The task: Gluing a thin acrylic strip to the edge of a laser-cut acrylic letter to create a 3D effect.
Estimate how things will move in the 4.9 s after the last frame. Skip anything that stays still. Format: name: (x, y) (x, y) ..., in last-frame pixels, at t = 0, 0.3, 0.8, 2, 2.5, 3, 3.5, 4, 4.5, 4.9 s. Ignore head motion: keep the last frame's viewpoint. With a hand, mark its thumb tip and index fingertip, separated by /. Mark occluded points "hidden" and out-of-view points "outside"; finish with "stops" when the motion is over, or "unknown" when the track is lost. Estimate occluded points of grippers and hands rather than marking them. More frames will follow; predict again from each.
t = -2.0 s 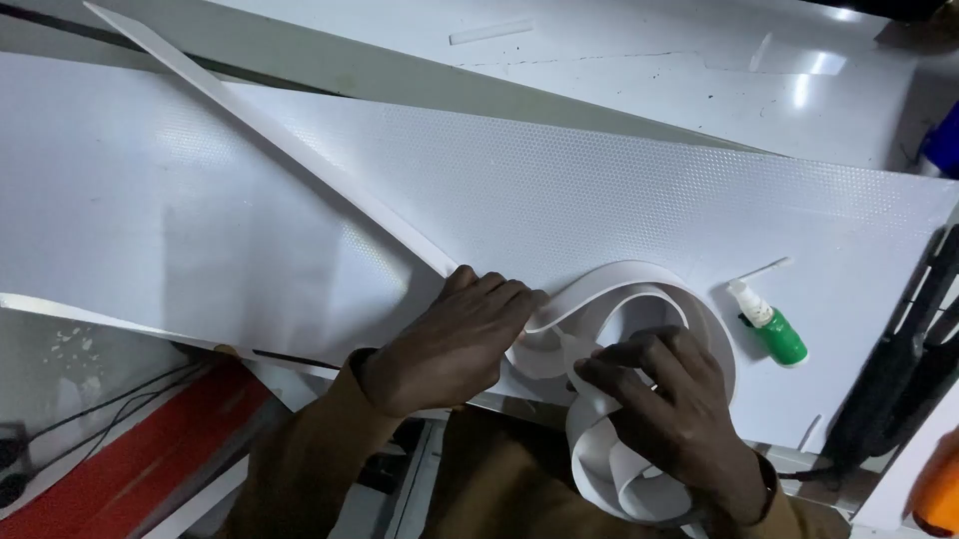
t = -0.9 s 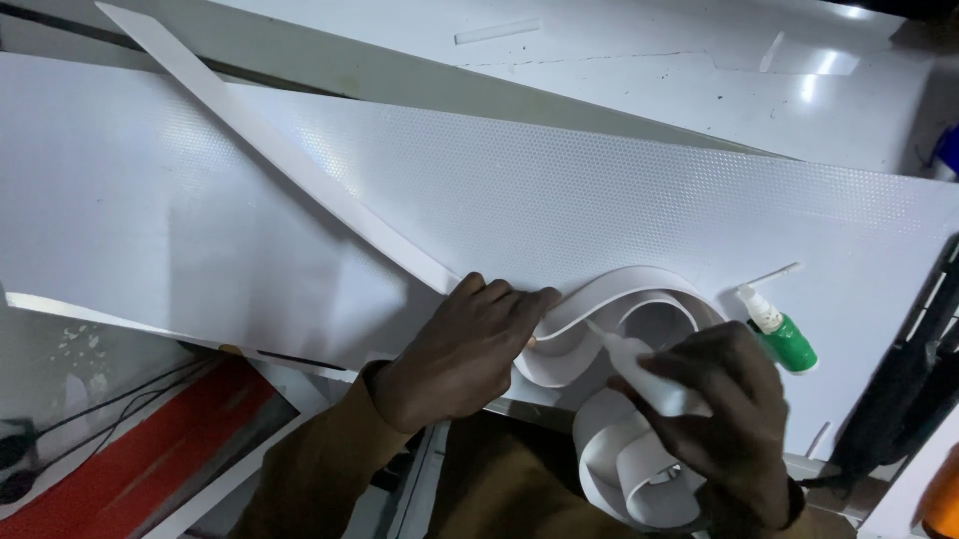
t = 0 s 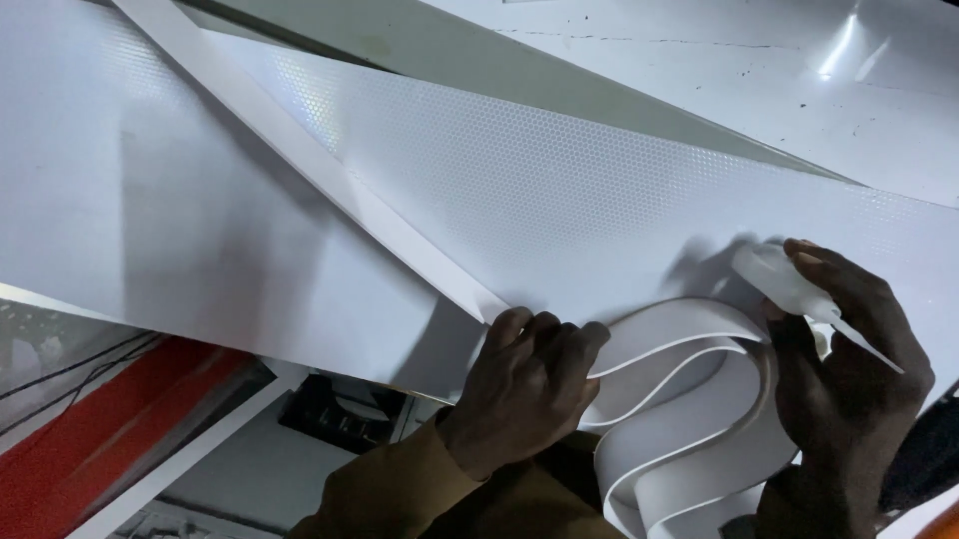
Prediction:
white acrylic letter S: (689, 434) (688, 435) (693, 432) (713, 475) (769, 443) (775, 455) (684, 479) (712, 462) (756, 398) (769, 403)
long thin white acrylic strip: (315, 165) (328, 167) (332, 164) (325, 166) (328, 162) (321, 148) (317, 149) (303, 131) stops
green spray bottle with white nozzle: hidden hidden hidden (822, 365) (657, 477) (647, 430) (739, 445) (847, 372) stops
left hand: (575, 360)/(599, 332) (580, 348)/(605, 338) (579, 340)/(610, 328) (578, 353)/(600, 343) (592, 355)/(610, 344) (593, 362)/(611, 341) (589, 356)/(605, 333) (571, 357)/(603, 337) (578, 349)/(601, 298) (590, 370)/(616, 303)
right hand: (779, 310)/(803, 260) (776, 292)/(797, 260) (783, 306)/(802, 256) (818, 396)/(834, 348) (632, 500)/(660, 487) (670, 447)/(669, 459) (791, 485)/(728, 430) (890, 381)/(929, 413) (630, 358)/(631, 365) (625, 357)/(631, 370)

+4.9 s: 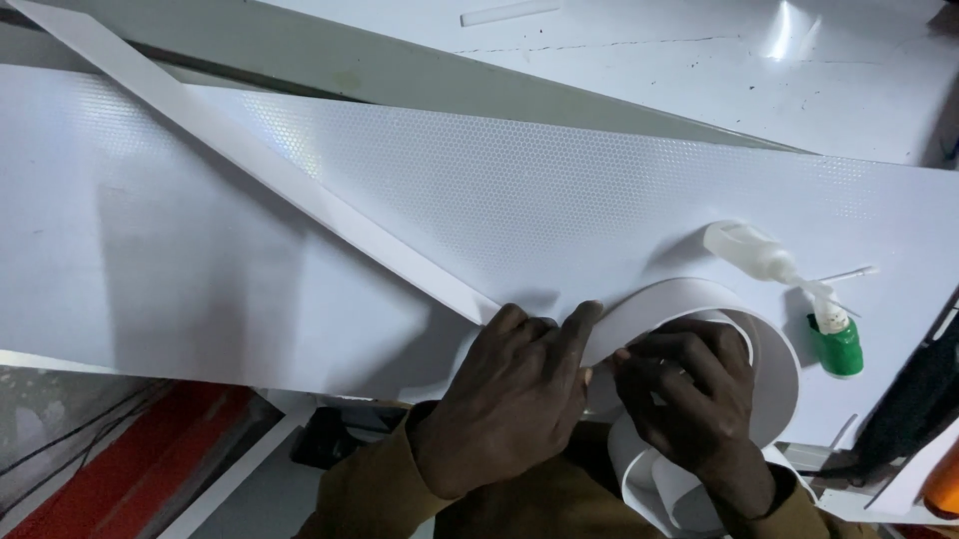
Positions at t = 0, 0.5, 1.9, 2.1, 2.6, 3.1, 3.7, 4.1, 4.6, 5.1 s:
white acrylic letter S: (757, 377) (706, 327) (651, 435) (643, 430) (684, 424) (721, 428) (726, 388) (751, 381) (789, 415) (815, 396)
long thin white acrylic strip: (285, 180) (267, 175) (265, 188) (263, 183) (270, 222) (270, 365) (292, 405) (321, 421) (343, 439) (371, 467)
green spray bottle with white nozzle: (835, 337) (835, 337) (835, 337) (835, 337) (835, 337) (835, 337) (824, 282) (944, 338) (803, 319) (803, 319)
left hand: (588, 369)/(602, 303) (544, 356)/(573, 338) (536, 338)/(508, 359) (531, 326)/(507, 358) (501, 315)/(529, 339) (484, 373)/(523, 366) (524, 386)/(531, 378) (575, 399)/(555, 394) (581, 405)/(581, 392) (557, 416)/(574, 399)
right hand: (620, 352)/(627, 364) (621, 349)/(617, 359) (607, 346)/(635, 350) (604, 347)/(620, 352) (683, 390)/(720, 370) (780, 428)/(789, 376) (792, 313)/(840, 282) (927, 379)/outside (806, 412)/(899, 414) (614, 408)/(604, 382)

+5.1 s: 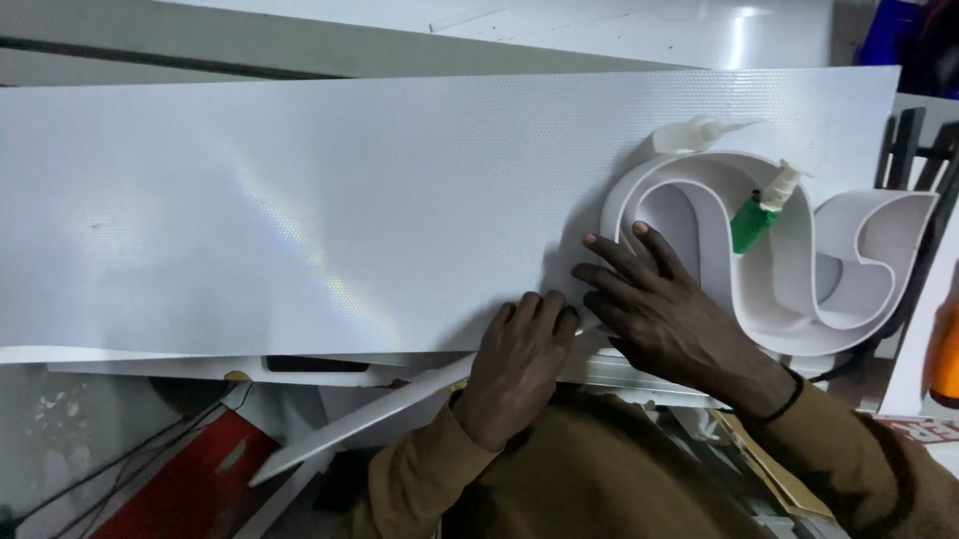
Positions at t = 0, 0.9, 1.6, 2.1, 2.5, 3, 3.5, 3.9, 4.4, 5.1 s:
white acrylic letter S: (772, 266) (766, 257) (766, 257) (766, 256) (775, 261) (786, 265) (785, 260) (784, 263) (763, 270) (785, 287)
long thin white acrylic strip: (393, 404) (353, 319) (351, 311) (351, 319) (356, 331) (411, 383) (462, 432) (442, 441) (481, 426) (534, 396)
left hand: (557, 340)/(569, 321) (563, 322)/(564, 320) (564, 311)/(563, 323) (561, 325)/(570, 316) (619, 348)/(611, 293) (606, 330)/(615, 330) (590, 333)/(591, 324) (609, 333)/(602, 327) (597, 314)/(600, 308) (593, 344)/(603, 333)
right hand: (609, 332)/(594, 302) (606, 321)/(581, 308) (603, 313)/(593, 311) (609, 329)/(575, 283) (588, 345)/(575, 271) (591, 327)/(577, 276) (590, 320)/(577, 276) (588, 329)/(578, 281) (619, 351)/(632, 342) (641, 364)/(667, 370)

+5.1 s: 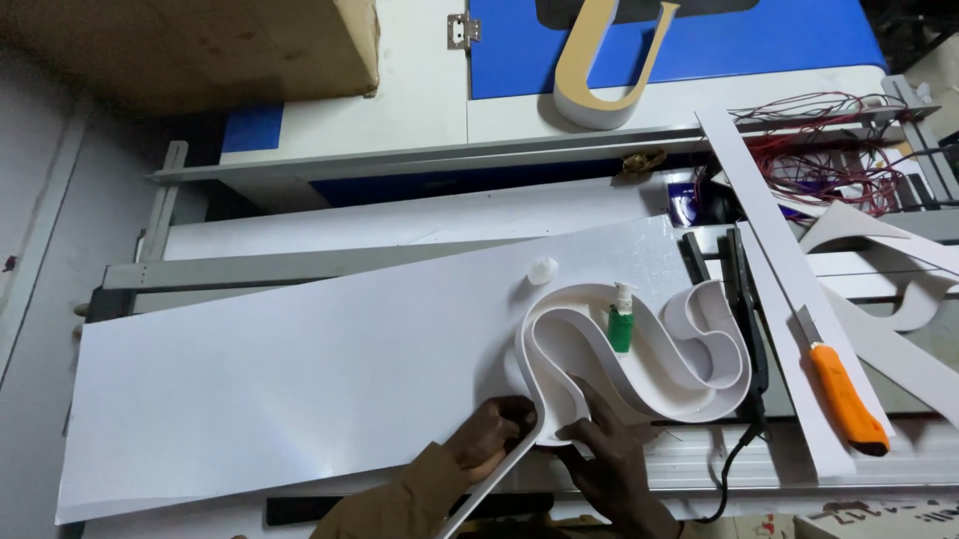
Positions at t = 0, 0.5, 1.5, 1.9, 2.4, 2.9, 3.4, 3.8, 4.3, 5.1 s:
white acrylic letter S: (637, 359) (636, 364) (630, 359) (622, 371) (626, 371) (633, 358) stops
long thin white acrylic strip: (479, 494) (488, 517) (345, 515) (336, 533) (347, 522) (351, 511) (354, 498) stops
translucent glue bottle with needle tip: (541, 273) (541, 273) (541, 273) (541, 273) (590, 278) (589, 419) (562, 420) (569, 415) (562, 428) (568, 422)
left hand: (524, 441)/(526, 426) (531, 457)/(537, 443) (508, 446)/(513, 418) (496, 438)/(514, 420) (482, 440)/(513, 416) (496, 430)/(511, 421) (497, 428)/(511, 420) stops
right hand: (549, 440)/(566, 438) (568, 455)/(571, 455) (529, 437)/(531, 407) (544, 295)/(562, 248) (587, 281)/(583, 249) (579, 424)/(590, 402) (551, 422)/(552, 403) (562, 413)/(562, 402) (551, 429)/(558, 415) (555, 423)/(565, 411)

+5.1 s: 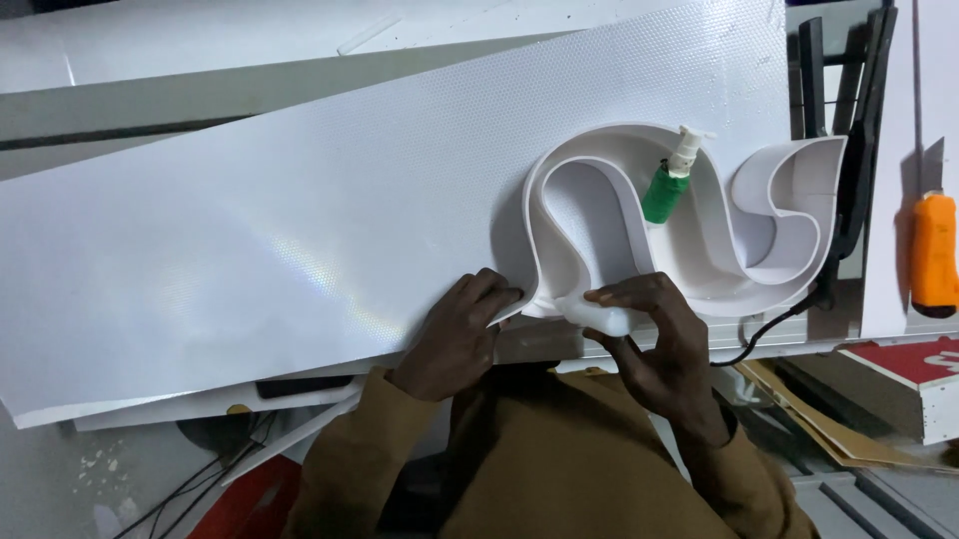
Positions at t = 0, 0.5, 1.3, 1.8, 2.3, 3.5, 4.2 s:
white acrylic letter S: (689, 225) (688, 224) (684, 226) (677, 220) (666, 209) (666, 214) (668, 225)
long thin white acrylic strip: (337, 409) (333, 411) (333, 408) (333, 405) (321, 376) (335, 398) (483, 294)
translucent glue bottle with needle tip: (599, 316) (616, 320) (592, 345) (653, 305) (582, 285) (442, 188) (442, 188)
left hand: (498, 310)/(525, 302) (497, 318)/(523, 296) (499, 321)/(523, 294) (492, 322)/(508, 299) (472, 293)/(485, 287) (481, 284)/(485, 285) (493, 295)/(489, 286)
right hand: (585, 322)/(601, 310) (612, 334)/(636, 309) (579, 359)/(599, 339) (657, 315)/(682, 286) (553, 296)/(566, 266) (523, 276)/(529, 289) (518, 278)/(530, 290)

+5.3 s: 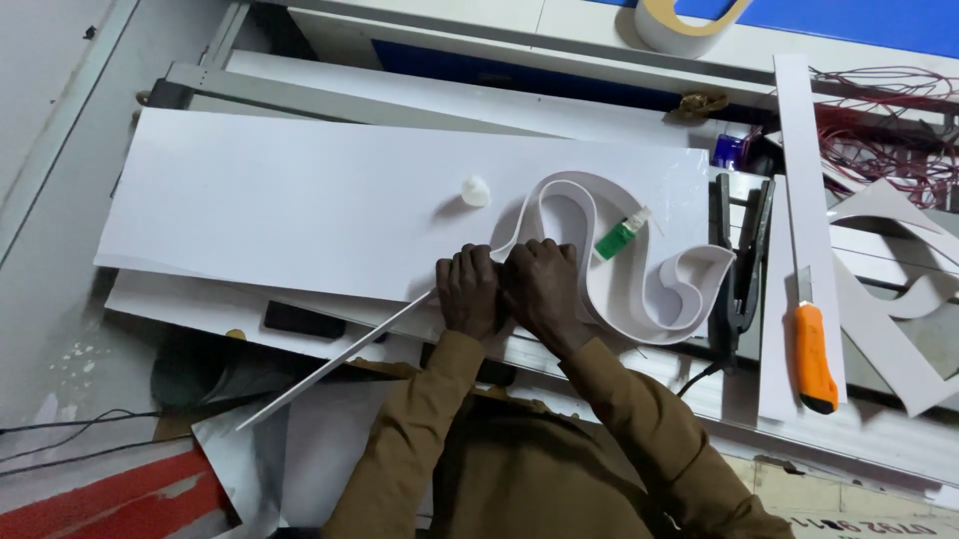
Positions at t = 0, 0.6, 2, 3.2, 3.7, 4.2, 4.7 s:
white acrylic letter S: (622, 266) (608, 264) (610, 219) (605, 209) stops
long thin white acrylic strip: (360, 344) (353, 348) (377, 321) (377, 298) (375, 298) (369, 310) (359, 332)
green spray bottle with white nozzle: (619, 237) (616, 228) hidden (557, 284) (552, 284) (564, 263) (600, 248)
left hand: (489, 260)/(487, 256) (542, 269)/(489, 257) (535, 262)/(490, 254) (536, 247)/(492, 245) (528, 243)/(491, 244) (533, 250)/(492, 248) (539, 254)/(494, 235)
right hand: (509, 291)/(516, 271) (628, 220)/(641, 202) (554, 265)/(556, 235) (555, 232)/(548, 247) (542, 237)/(538, 244) (556, 216)/(553, 224) (604, 205)/(597, 215)

